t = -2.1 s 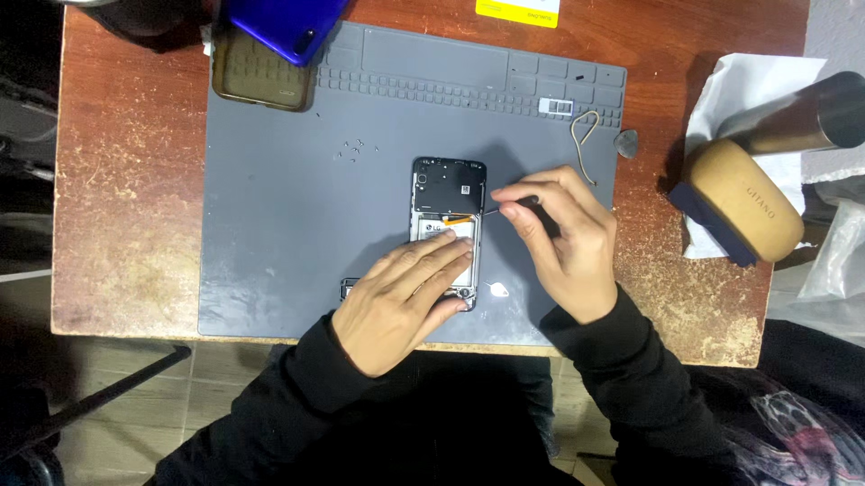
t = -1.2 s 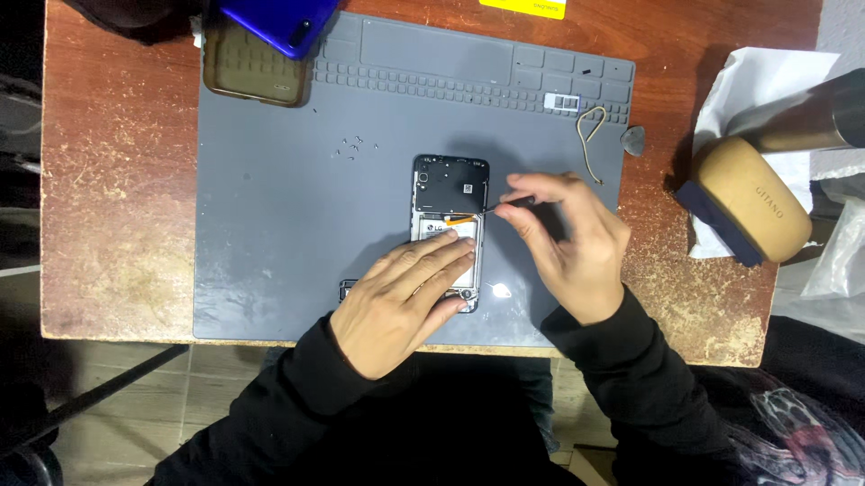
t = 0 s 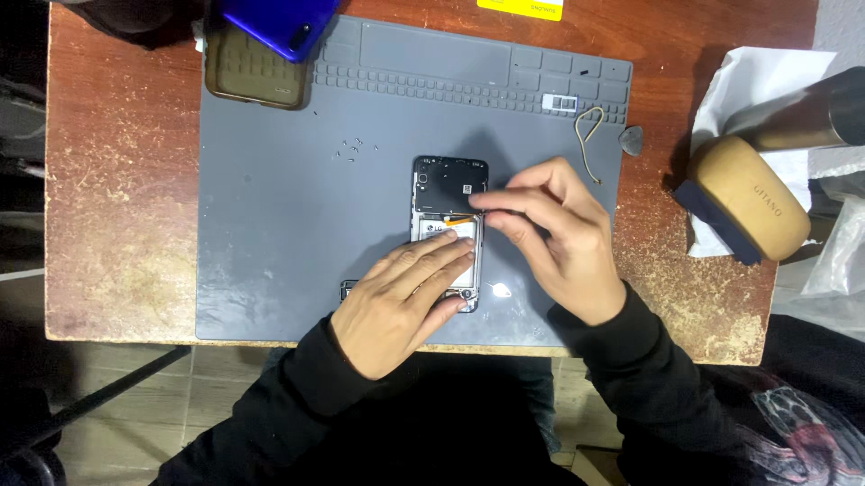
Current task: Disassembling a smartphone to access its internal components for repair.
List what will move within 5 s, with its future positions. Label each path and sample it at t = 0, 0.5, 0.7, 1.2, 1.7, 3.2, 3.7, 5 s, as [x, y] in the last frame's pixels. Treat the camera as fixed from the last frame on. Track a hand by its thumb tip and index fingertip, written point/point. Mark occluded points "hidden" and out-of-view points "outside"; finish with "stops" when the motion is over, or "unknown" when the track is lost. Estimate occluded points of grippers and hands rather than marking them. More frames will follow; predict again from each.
small black precision screwdriver: [511, 212] [512, 207] [508, 210] [499, 208] [512, 195] [547, 187] [538, 169] [519, 168]
left hand: [467, 300]/[471, 255] [467, 301]/[471, 256] [467, 300]/[471, 258] [466, 300]/[470, 255] [467, 299]/[472, 257] [476, 209]/[466, 211] [377, 120]/[371, 130] [421, 143]/[427, 132]
right hand: [490, 218]/[479, 205] [495, 212]/[480, 183] [500, 208]/[481, 198] [486, 214]/[472, 202] [495, 203]/[480, 191] [536, 177]/[522, 176] [535, 164]/[520, 160] [512, 172]/[495, 169]

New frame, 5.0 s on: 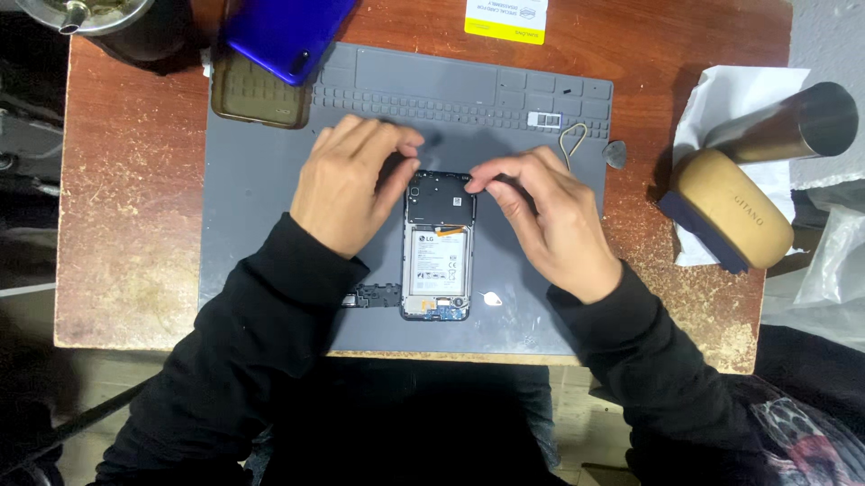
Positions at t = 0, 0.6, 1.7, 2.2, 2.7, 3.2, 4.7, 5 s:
left hand: [409, 156]/[416, 146] [422, 172]/[420, 164] stops
right hand: [493, 182]/[478, 179] [471, 191]/[456, 186] [479, 185]/[460, 172] [494, 180]/[463, 150] [496, 175]/[477, 143] [481, 183]/[462, 169] [489, 179]/[463, 142] [484, 181]/[460, 147]

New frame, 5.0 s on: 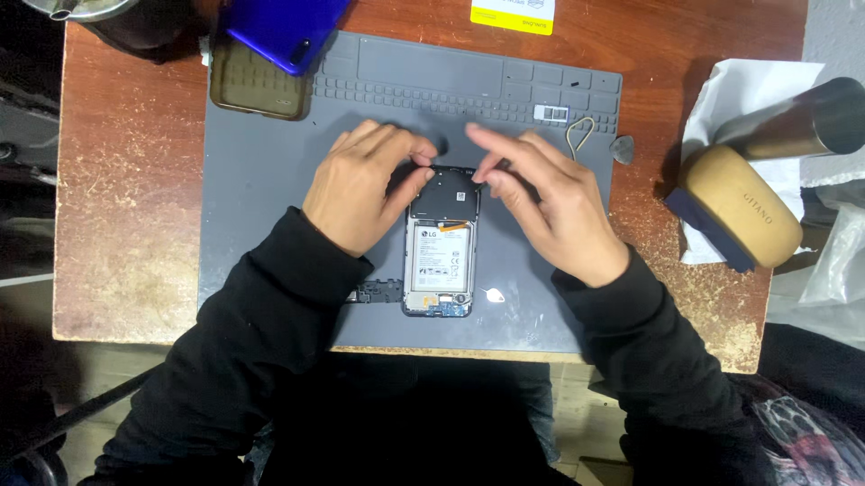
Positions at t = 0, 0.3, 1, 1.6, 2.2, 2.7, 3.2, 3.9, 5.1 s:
left hand: [426, 169]/[426, 163] [427, 169]/[427, 163] [428, 169]/[426, 164] [427, 169]/[425, 164] [427, 169]/[425, 166] [427, 168]/[425, 165] [428, 171]/[426, 165] [427, 170]/[425, 164] [457, 170]/[460, 161]
right hand: [489, 175]/[466, 141] [479, 184]/[461, 164] [504, 163]/[485, 139] [500, 157]/[483, 136] [494, 160]/[471, 133] [506, 153]/[472, 125] [480, 171]/[464, 142] [506, 154]/[482, 106] [493, 160]/[472, 142]

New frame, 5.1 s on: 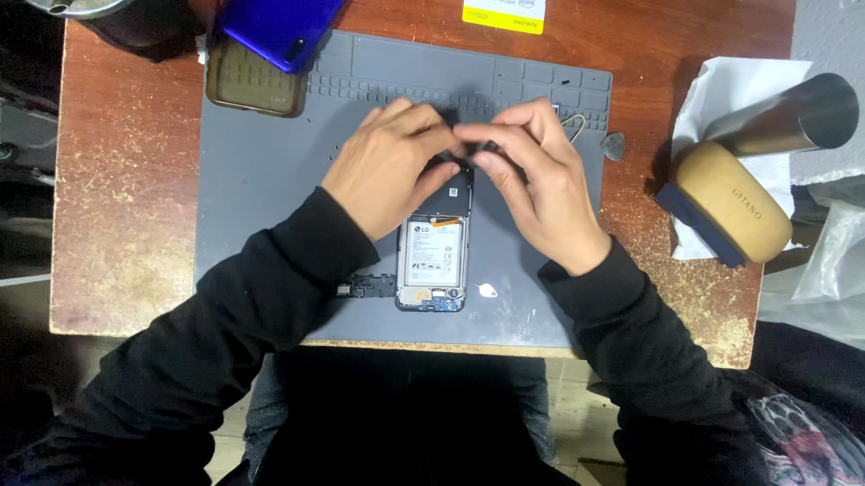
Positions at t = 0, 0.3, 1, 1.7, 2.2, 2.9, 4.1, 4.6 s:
small black precision screwdriver: [484, 149] [490, 148] [501, 144] [510, 149] [496, 165] [451, 141] [435, 144] [429, 147]
left hand: [450, 165]/[452, 156] [452, 166]/[456, 163] [464, 164]/[458, 160] [443, 142]/[438, 151] [338, 128]/[331, 130] [403, 155]/[398, 151] [406, 165]/[405, 162] [407, 162]/[390, 163]
right hand: [483, 153]/[463, 134] [493, 151]/[462, 123] [495, 144]/[475, 110] [521, 134]/[506, 126] [496, 157]/[492, 133] [434, 142]/[439, 133] [420, 144]/[425, 138] [421, 145]/[410, 147]

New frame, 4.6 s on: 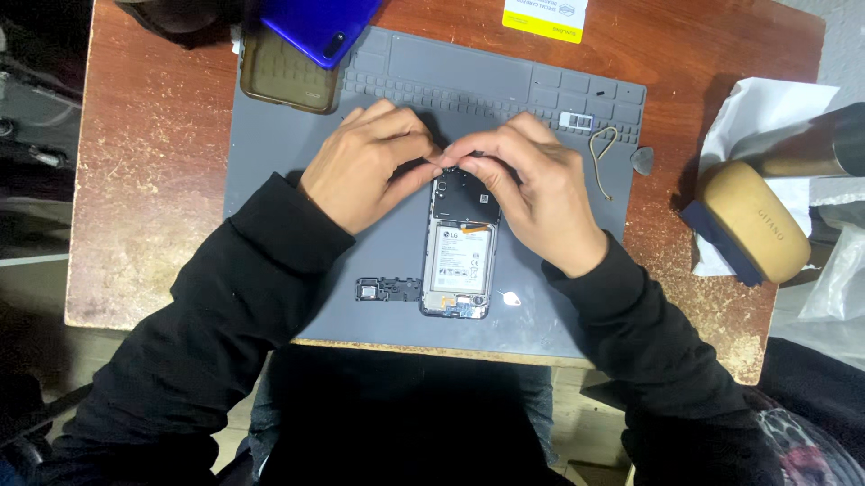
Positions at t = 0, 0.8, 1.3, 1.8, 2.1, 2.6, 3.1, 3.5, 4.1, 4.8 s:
right hand: [466, 152]/[453, 154] [463, 154]/[443, 126] [468, 155]/[442, 123] [474, 149]/[444, 124] [464, 153]/[444, 131] [478, 147]/[451, 133] [456, 162]/[445, 157] [459, 159]/[440, 134] [470, 150]/[450, 135] [475, 147]/[455, 113]

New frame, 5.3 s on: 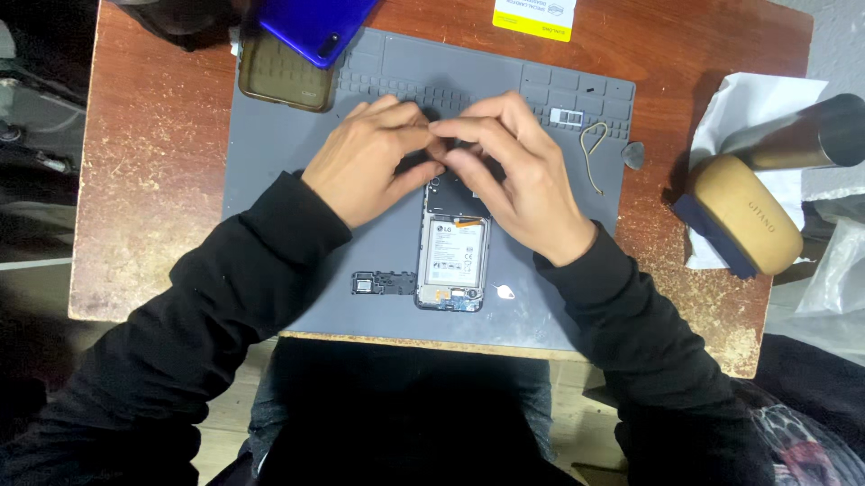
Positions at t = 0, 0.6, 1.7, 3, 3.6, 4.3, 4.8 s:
small black precision screwdriver: [458, 144] [468, 143] [489, 146] [454, 168] [445, 173] [443, 169] [441, 177]
left hand: [439, 166]/[438, 161] [440, 162]/[438, 158] [442, 140]/[432, 150] [361, 128]/[356, 128] [412, 161]/[405, 154] [404, 155]/[399, 153] [384, 130]/[375, 132]
right hand: [466, 145]/[439, 127] [470, 141]/[445, 116] [501, 131]/[485, 119] [459, 159]/[439, 149] [451, 165]/[431, 158] [445, 168]/[431, 164] [434, 181]/[429, 174]

